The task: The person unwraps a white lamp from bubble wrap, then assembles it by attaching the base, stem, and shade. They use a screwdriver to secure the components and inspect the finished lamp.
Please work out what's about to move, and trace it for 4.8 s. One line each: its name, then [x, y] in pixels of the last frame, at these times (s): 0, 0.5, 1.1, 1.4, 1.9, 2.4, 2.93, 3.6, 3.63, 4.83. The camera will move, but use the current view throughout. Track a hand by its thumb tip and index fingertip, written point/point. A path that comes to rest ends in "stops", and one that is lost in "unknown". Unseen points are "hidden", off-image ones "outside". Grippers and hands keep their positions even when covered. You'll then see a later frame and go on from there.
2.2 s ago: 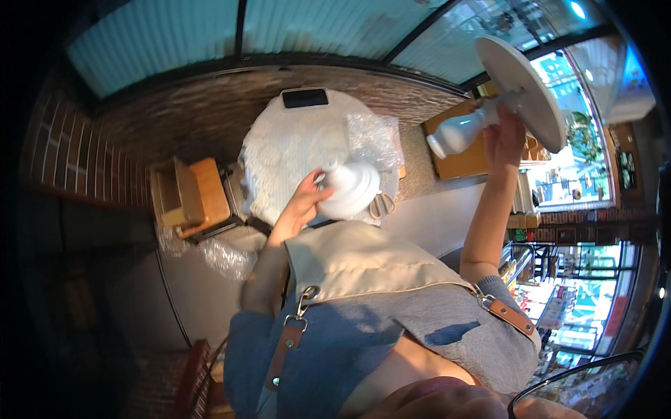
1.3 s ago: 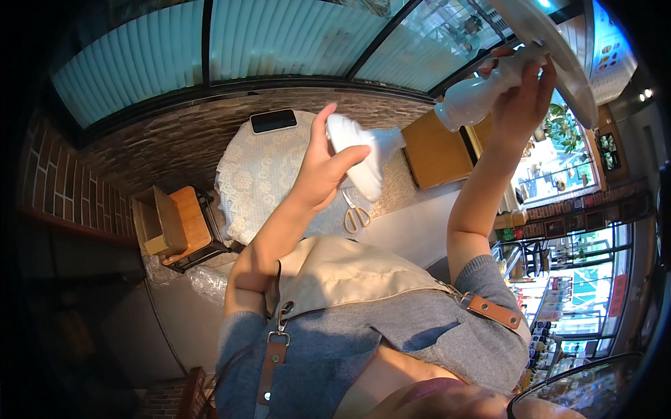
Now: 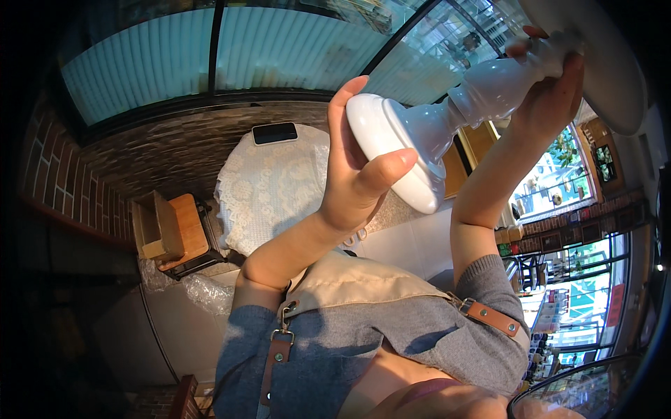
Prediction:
white round pedestal base: [405, 145] [396, 141] [390, 143] [331, 187] [304, 224] stops
white turned stem: [503, 80] [483, 71] [467, 78] [417, 131] [355, 228] [318, 197] [301, 188] [315, 188] stops
white round top plate: [592, 52] [576, 39] [544, 38] [464, 83] [362, 183] [280, 150] [226, 174] [266, 167] [267, 168] [274, 171]
thin metal rod: hidden hidden hidden hidden hidden [288, 172] [259, 176] [286, 182] [287, 183] [296, 189]
left hand: [409, 154]/[367, 82] [390, 145]/[354, 82] [371, 137]/[353, 94] [323, 185]/[313, 159] [310, 209]/[292, 170] [251, 181]/[259, 156] [212, 190]/[208, 187] [246, 188]/[242, 184] [247, 188]/[242, 184] [254, 191]/[249, 183]
right hand: [583, 69]/[553, 33] [555, 46]/[530, 16] [521, 47]/[508, 19] [447, 104]/[439, 84] [354, 208]/[353, 194] [305, 199]/[302, 184] [294, 168]/[294, 171] [316, 185]/[311, 194] [318, 183]/[312, 193] [319, 192]/[318, 205]

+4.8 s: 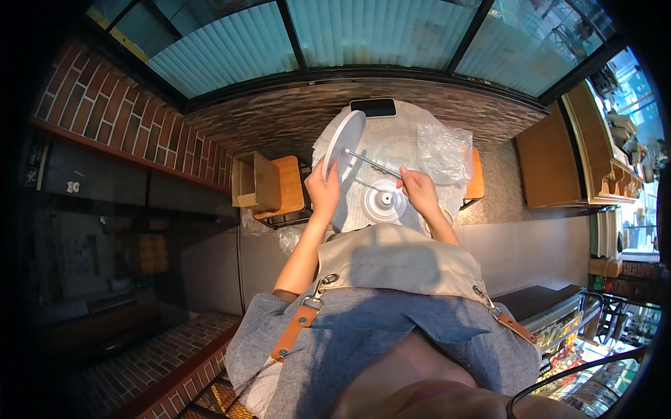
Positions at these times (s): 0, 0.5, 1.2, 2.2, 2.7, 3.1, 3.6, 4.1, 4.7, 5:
white round pedestal base: [385, 201] [385, 201] [385, 201] [385, 201] [385, 200] [385, 200] [386, 199] [390, 201] [363, 139] [422, 110]
white round top plate: [345, 148] [354, 150] [341, 153] [338, 164] stops
thin metal rod: [377, 166] [387, 166] [411, 181] [392, 194] [394, 197] [395, 194] [395, 195] [402, 187] [417, 175] [430, 171]
left hand: [334, 163]/[332, 155] [342, 160]/[341, 155] [331, 159]/[331, 157] [357, 193]/[343, 173] [389, 205]/[392, 194] [390, 205]/[393, 195] [388, 206]/[393, 194] [396, 204]/[397, 190] [388, 162]/[391, 156] [418, 168]/[434, 177]
right hand: [401, 172]/[400, 185] [405, 178]/[408, 180] [425, 181]/[426, 178] [400, 192]/[406, 189] [400, 195]/[407, 189] [399, 191]/[411, 190] [399, 193]/[413, 193] [410, 182]/[420, 180] [445, 187]/[448, 191] [434, 183]/[424, 189]

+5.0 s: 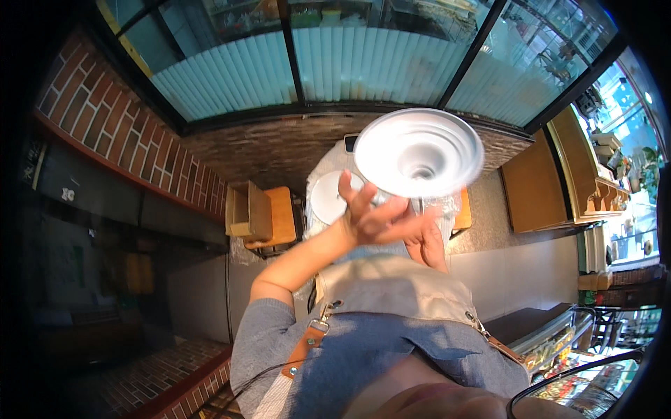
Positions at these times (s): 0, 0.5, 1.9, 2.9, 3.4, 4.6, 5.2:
white round pedestal base: [418, 154] [452, 229] [439, 219] [430, 217] [384, 168] [373, 235] [373, 235]
white turned stem: [384, 204] [384, 204] [384, 204] [384, 204] [384, 204] [388, 201] [430, 213]
thin metal rod: [421, 206] hidden hidden hidden [424, 239] [380, 230] [380, 230]
left hand: [412, 205]/[428, 214] [401, 256]/[393, 254] [400, 241]/[397, 240] [388, 241]/[387, 240] [365, 188]/[350, 177] [383, 233]/[383, 231] [380, 235]/[382, 232]
right hand: [425, 217]/[415, 223] [439, 222]/[424, 223] [439, 224]/[422, 223] [437, 224]/[420, 224] [461, 237]/[428, 218] [397, 210]/[397, 195] [407, 220]/[419, 201]

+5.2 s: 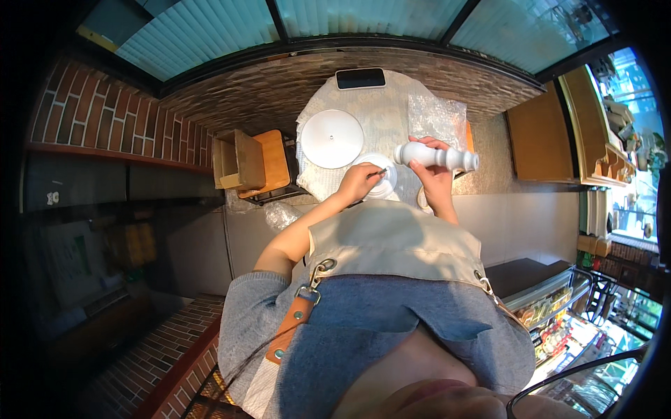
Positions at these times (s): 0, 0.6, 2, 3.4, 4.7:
white turned stem: [435, 157] [382, 172] [384, 169] [386, 175] [381, 176]
left hand: [379, 178]/[381, 174] [369, 190]/[367, 162] [383, 172]/[396, 157] [388, 179]/[395, 165] [385, 182]/[390, 166]
right hand: [409, 164]/[423, 143] [375, 185]/[376, 166] [379, 178]/[380, 165] [380, 182]/[381, 170] [378, 184]/[378, 168]

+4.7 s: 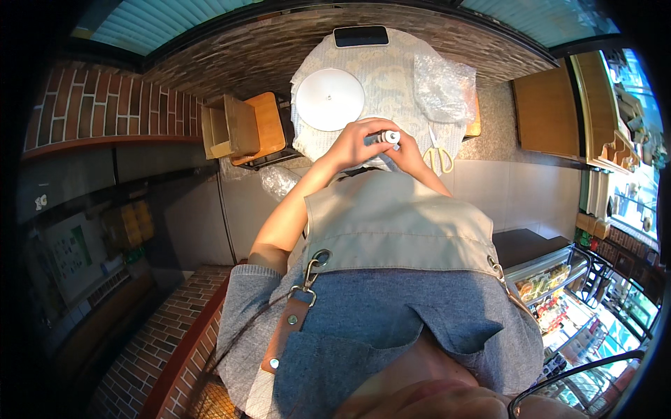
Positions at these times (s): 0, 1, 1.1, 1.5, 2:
white round top plate: [329, 100] [331, 92] [336, 77] [419, 116] [394, 135]
left hand: [389, 147]/[395, 129] [325, 106]/[321, 105] [320, 99]/[316, 92] [380, 123]/[391, 119] [392, 141]/[388, 120]
right hand: [380, 148]/[380, 130] [410, 140]/[415, 128] [418, 129]/[419, 118] [456, 116]/[441, 106] [432, 145]/[425, 131]

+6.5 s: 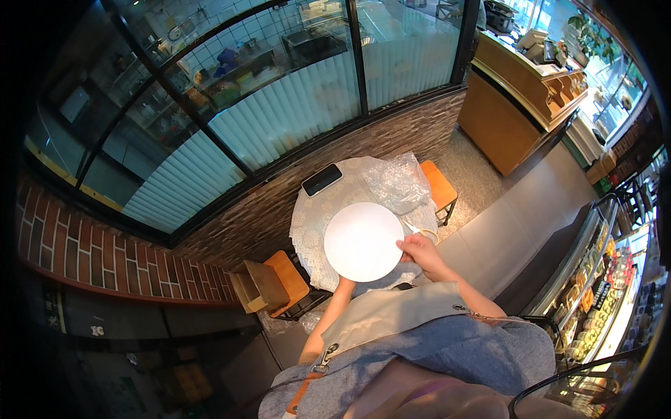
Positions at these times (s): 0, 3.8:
right hand: [397, 247]/[393, 251] [408, 228]/[401, 236]

